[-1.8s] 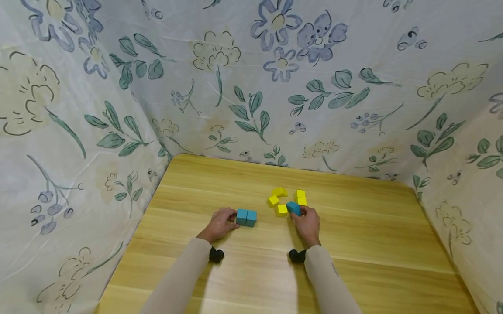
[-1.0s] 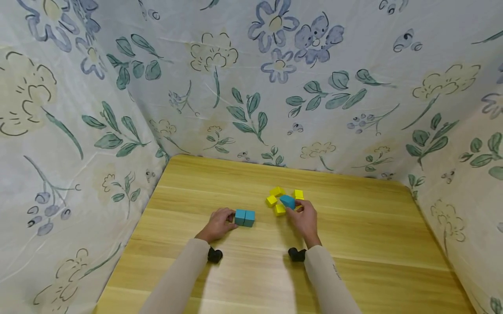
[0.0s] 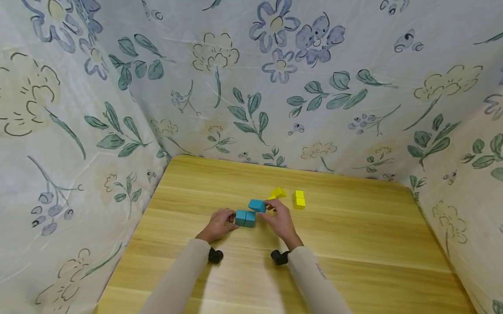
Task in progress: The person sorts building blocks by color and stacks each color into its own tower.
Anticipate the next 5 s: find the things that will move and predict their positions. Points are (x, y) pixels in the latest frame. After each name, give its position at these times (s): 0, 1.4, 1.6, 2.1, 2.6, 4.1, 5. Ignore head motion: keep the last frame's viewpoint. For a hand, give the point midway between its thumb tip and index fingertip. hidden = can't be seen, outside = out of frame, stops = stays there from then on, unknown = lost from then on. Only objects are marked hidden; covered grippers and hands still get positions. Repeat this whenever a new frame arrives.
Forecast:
blue triangular block: (257, 206) (248, 215) stops
left hand: (242, 222) (245, 224) (245, 224) (245, 223) (246, 222) (282, 236) (287, 216)
right hand: (264, 209) (254, 216) (254, 216) (254, 215) (261, 216) (296, 216) (292, 213)

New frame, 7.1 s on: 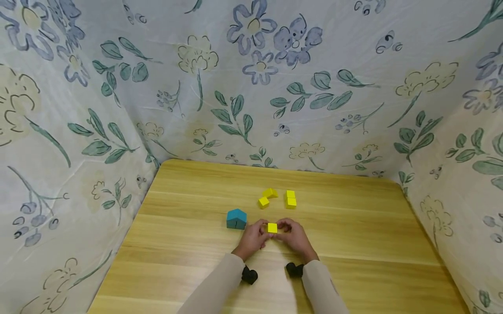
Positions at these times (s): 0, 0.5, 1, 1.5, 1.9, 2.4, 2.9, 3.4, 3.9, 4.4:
right hand: (279, 231) (276, 233) (277, 232) (278, 235) (284, 235) (283, 219) (272, 205) (270, 203) (268, 205) (267, 206)

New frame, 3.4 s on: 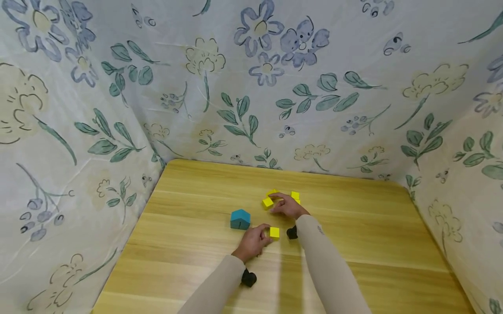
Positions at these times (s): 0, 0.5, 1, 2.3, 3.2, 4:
yellow cube: (267, 203) (267, 205) (267, 206) (285, 218) (288, 235) (284, 235)
right hand: (273, 204) (271, 206) (270, 207) (288, 219) (292, 237) (287, 238)

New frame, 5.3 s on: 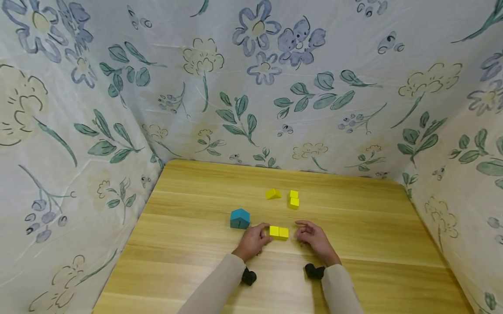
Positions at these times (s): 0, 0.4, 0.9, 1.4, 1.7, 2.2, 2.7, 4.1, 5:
yellow cube: (294, 203) (294, 203) (293, 203) (293, 203) (293, 203) (293, 204) (292, 206) (280, 223) (277, 225)
right hand: (300, 228) (304, 212) (299, 204) (299, 205) (298, 205) (298, 206) (298, 207) (284, 225) (281, 229)

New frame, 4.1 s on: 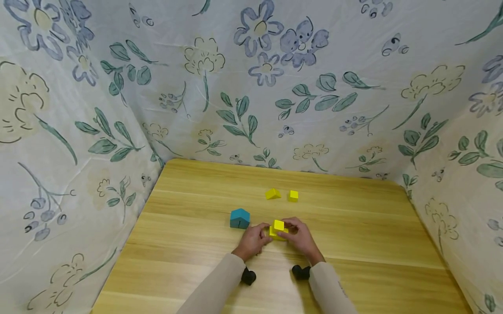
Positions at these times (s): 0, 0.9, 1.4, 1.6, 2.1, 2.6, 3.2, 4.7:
right hand: (283, 228) (280, 232) (279, 233) (280, 233) (279, 233) (281, 232) (307, 220) (297, 198)

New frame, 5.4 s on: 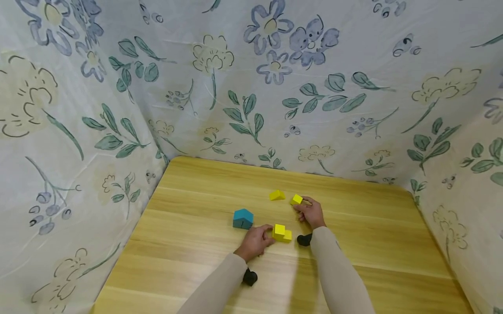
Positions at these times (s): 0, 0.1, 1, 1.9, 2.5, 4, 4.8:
yellow cube: (296, 201) (297, 201) (298, 223) (293, 230) stops
right hand: (301, 202) (301, 202) (303, 225) (296, 233) (294, 233) (293, 234) (308, 223)

